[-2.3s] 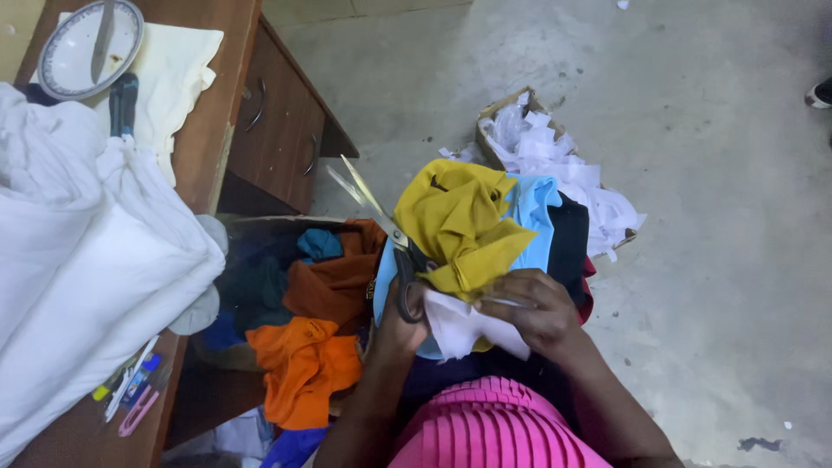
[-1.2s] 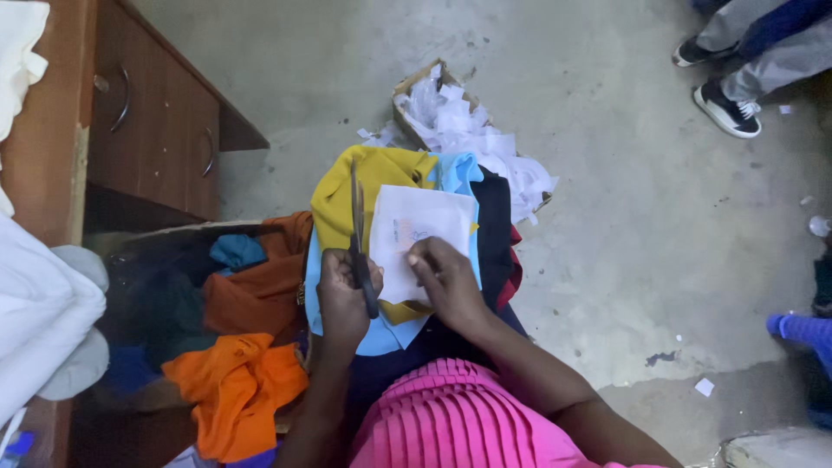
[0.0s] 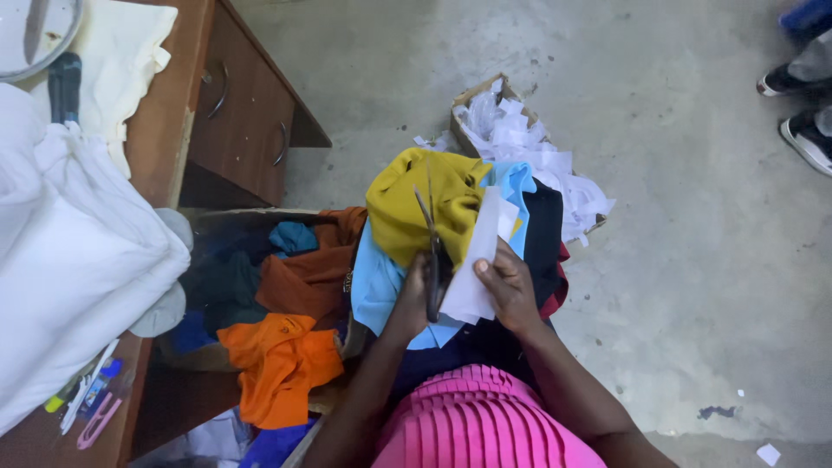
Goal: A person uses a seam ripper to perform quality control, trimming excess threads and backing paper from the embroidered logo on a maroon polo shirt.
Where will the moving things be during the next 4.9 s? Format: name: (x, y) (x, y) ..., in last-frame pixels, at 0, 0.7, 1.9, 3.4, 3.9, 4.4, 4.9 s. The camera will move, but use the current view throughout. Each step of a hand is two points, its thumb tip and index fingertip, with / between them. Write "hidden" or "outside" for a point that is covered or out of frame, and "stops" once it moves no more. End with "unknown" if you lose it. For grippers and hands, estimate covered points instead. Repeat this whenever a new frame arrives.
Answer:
black-handled scissors: (433, 247) (417, 350) (439, 325) (422, 312) (426, 333) (421, 339) (413, 341)
mustard yellow polo shirt: (426, 211) (427, 215) (421, 224) (428, 223) (430, 227) (430, 224) (418, 230)
white backing paper piece: (481, 257) (484, 252) (471, 279) (491, 288) (498, 282) (498, 264) (470, 286)
left hand: (433, 261)/(438, 263) (404, 395)/(395, 387) (433, 375)/(416, 355) (386, 354)/(381, 331) (378, 367)/(380, 350) (411, 385)/(395, 368) (388, 401)/(383, 361)
right hand: (482, 258)/(468, 268) (485, 242)/(486, 260) (464, 293)/(452, 287) (508, 269)/(490, 255) (488, 288)/(482, 265) (489, 270)/(486, 258) (464, 311)/(463, 302)

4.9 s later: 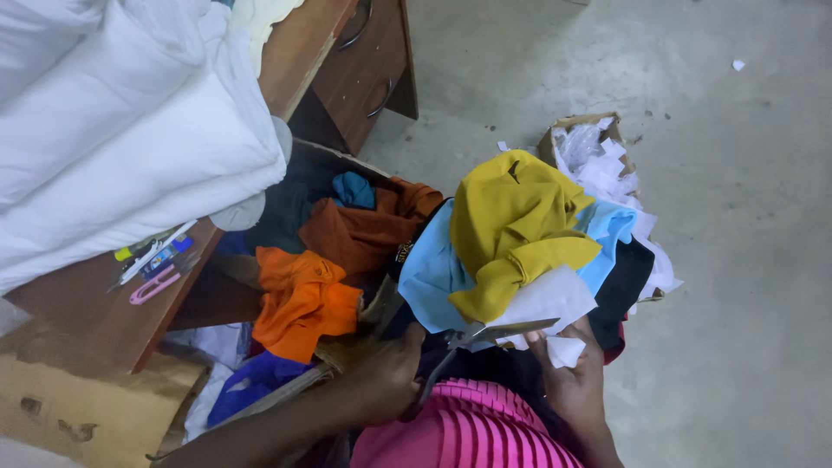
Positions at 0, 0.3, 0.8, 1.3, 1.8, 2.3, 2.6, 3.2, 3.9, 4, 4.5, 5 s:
black-handled scissors: (465, 338) (462, 341) (451, 333) (442, 327) (463, 344) (500, 334) (498, 334) (494, 338) (469, 335) (458, 348) stops
white backing paper piece: (546, 309) (551, 315) (535, 319) (529, 320) (590, 311) (587, 303) (586, 311) (575, 323) (555, 340) (557, 342) (548, 356) (536, 369)
left hand: (423, 384)/(428, 344) (418, 383)/(419, 361) unknown
right hand: (532, 331)/(531, 321) (530, 337)/(542, 362) (516, 345)/(520, 355) (559, 309)/(536, 285) (582, 316)/(577, 304) (579, 326)/(575, 315) (571, 335)/(566, 321) (538, 356)/(536, 352) (560, 349)/(552, 327) (559, 335)/(555, 316) (544, 352)/(541, 315) (528, 366)/(530, 332)

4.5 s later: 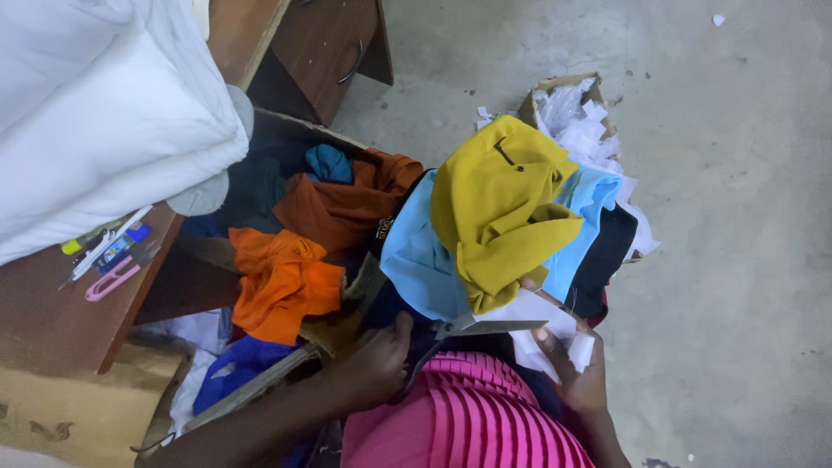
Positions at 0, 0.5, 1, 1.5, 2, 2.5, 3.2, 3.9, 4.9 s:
black-handled scissors: (449, 330) (451, 327) (458, 263) (497, 206) (513, 205) (559, 234) (343, 98) (489, 258) (501, 218)
mustard yellow polo shirt: (502, 211) (500, 211) (502, 211) (514, 197) (526, 196) (549, 204) (461, 273) (453, 241) (456, 226)
white backing paper piece: (539, 330) (528, 343) (529, 327) (656, 221) (630, 203) hidden hidden hidden hidden
white backing paper sheet: hidden hidden hidden hidden hidden hidden (549, 291) (535, 318) (532, 286)
left hand: (407, 366)/(407, 337) (409, 362)/(407, 346) (448, 300)/(436, 282) (509, 236)/(490, 218) (524, 235)/(503, 219) (561, 284)/(554, 262) (353, 146)/(319, 117) (487, 304)/(470, 268) (513, 256)/(495, 229)
right hand: (536, 326)/(531, 288) (520, 341)/(521, 306) (529, 323)/(522, 285) (660, 217)/(660, 215) (606, 197)/(642, 201) (669, 212)/(665, 204) (569, 240)/(550, 228) (557, 282)/(538, 269) (607, 256)/(603, 252)

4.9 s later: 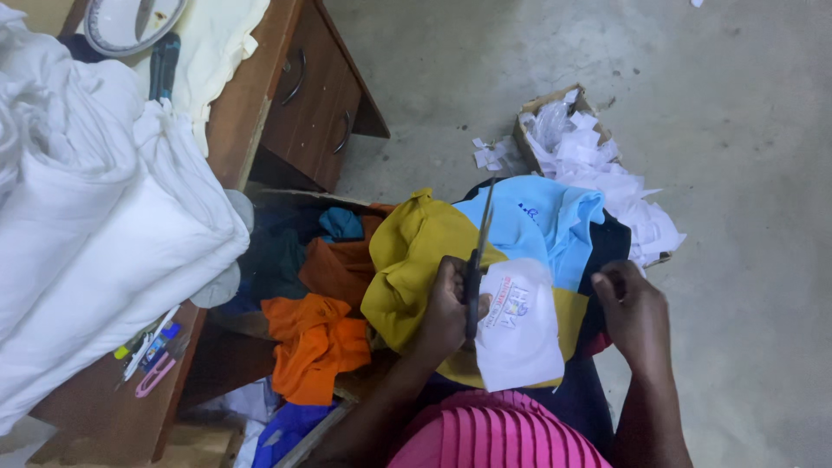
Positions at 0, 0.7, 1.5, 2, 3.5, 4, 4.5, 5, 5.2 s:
black-handled scissors: (476, 264) (458, 289) (474, 387) (506, 350) (531, 331) (534, 327) (521, 251) (520, 209) (476, 202)
mustard yellow polo shirt: (435, 279) (448, 282) (491, 273) (500, 264) (491, 259) (489, 258) (493, 236) (515, 252) (510, 244)
white backing paper sheet: (517, 325) (524, 330) (578, 280) (591, 278) (587, 289) (580, 296) (554, 300) (559, 294) (545, 290)
small white paper strip: hidden hidden hidden hidden (554, 344) (544, 348) (554, 341) (616, 232) (641, 226)
left hand: (493, 298)/(473, 275) (485, 340)/(485, 310) (457, 415)/(449, 398) (495, 393)/(491, 369) (512, 372)/(501, 349) (516, 376)/(505, 342) (534, 280)/(508, 256) (541, 247)/(519, 222) (514, 249)/(490, 222)
right hand: (588, 281)/(586, 277) (510, 325)/(528, 350) (576, 273)/(564, 273) (584, 281)/(586, 264) (565, 319)/(554, 319) (555, 324)/(544, 338) (565, 323)/(553, 337) (622, 221)/(612, 232) (640, 224)/(631, 229)

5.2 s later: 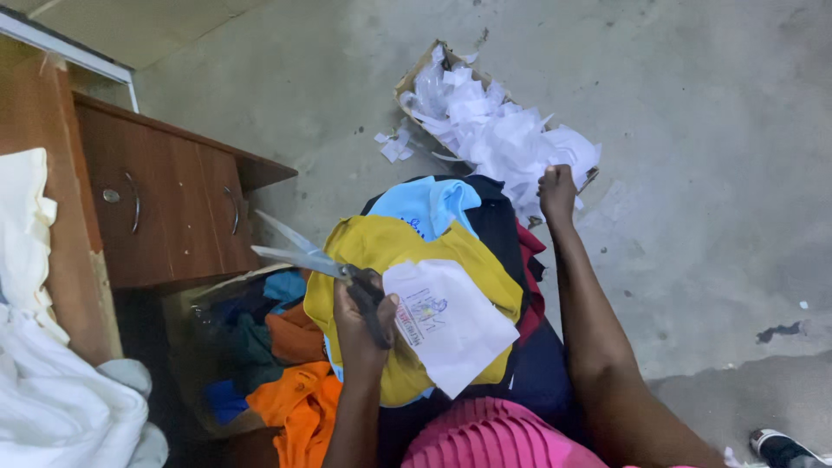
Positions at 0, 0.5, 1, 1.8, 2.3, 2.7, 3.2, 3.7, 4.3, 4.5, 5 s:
black-handled scissors: (341, 270) (279, 355) (353, 360) (334, 350) (410, 427) (420, 398) (433, 385) (430, 385) (390, 394) (396, 402) (406, 414)
mustard yellow polo shirt: (397, 292) (367, 314) (358, 352) (385, 355) (375, 352) (370, 352) (369, 345) (362, 350) (384, 313) (378, 338) (375, 338)
white backing paper sheet: (450, 322) (432, 342) (395, 325) (448, 300) (452, 310) (452, 319) (463, 324) (456, 337) (482, 309) (479, 343) (484, 351)
left hand: (401, 298)/(368, 279) (369, 337)/(328, 323) (392, 375)/(366, 366) (384, 397)/(357, 367) outside/(392, 466) (422, 462)/(403, 432) (437, 447)/(419, 421) (436, 446)/(423, 429) (365, 424)/(355, 430) (367, 436)/(357, 430) (398, 465)/(379, 441)
right hand: (549, 169)/(544, 175) (467, 344)/(476, 322) (408, 327)/(413, 311) (422, 341)/(431, 342) (436, 349)/(441, 348) (438, 368)/(440, 355) (445, 378)/(454, 375) (438, 389)/(453, 393) (518, 316)/(489, 290) (461, 355)/(458, 341) (460, 381)/(468, 382)

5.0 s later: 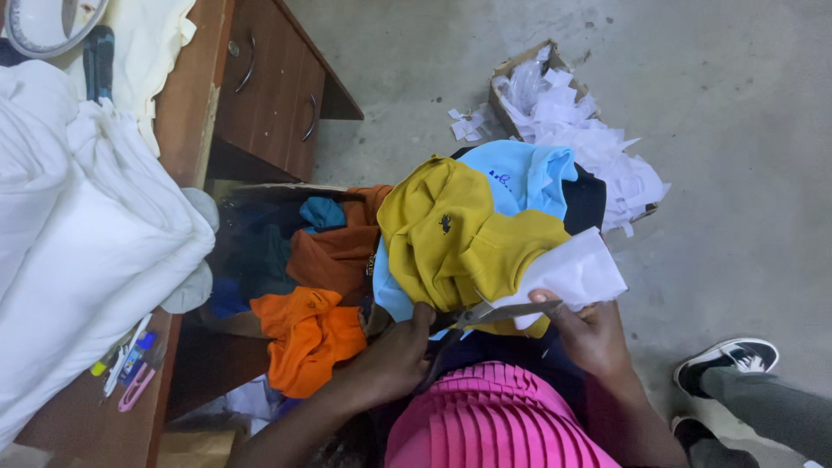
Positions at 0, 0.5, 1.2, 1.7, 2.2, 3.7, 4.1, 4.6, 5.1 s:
black-handled scissors: (469, 316) (474, 324) (453, 325) (460, 340) (464, 339) (455, 304) (467, 208) (218, 345) (321, 283)
mustard yellow polo shirt: (465, 238) (464, 242) (467, 242) (462, 248) (463, 251) (461, 247) (449, 256) (277, 305) (290, 324)
white backing paper sheet: (569, 277) (560, 295) (533, 319) (557, 307) (545, 320) (507, 342) (517, 296) (579, 249) (645, 173)
left hand: (448, 356)/(435, 332) (434, 348)/(431, 336) (402, 353)/(408, 341) (435, 379)/(427, 355) (440, 384)/(429, 361) (438, 345)/(425, 329) (461, 243)/(434, 222) (216, 386)/(190, 377) (343, 306)/(337, 307)
right hand: (537, 297)/(540, 303) (531, 314)/(535, 288) (549, 325)/(556, 294) (558, 311)/(551, 259) (540, 328)/(535, 298) (507, 350)/(502, 340) (540, 282)/(530, 266) (607, 252)/(607, 220) (649, 192)/(658, 184)

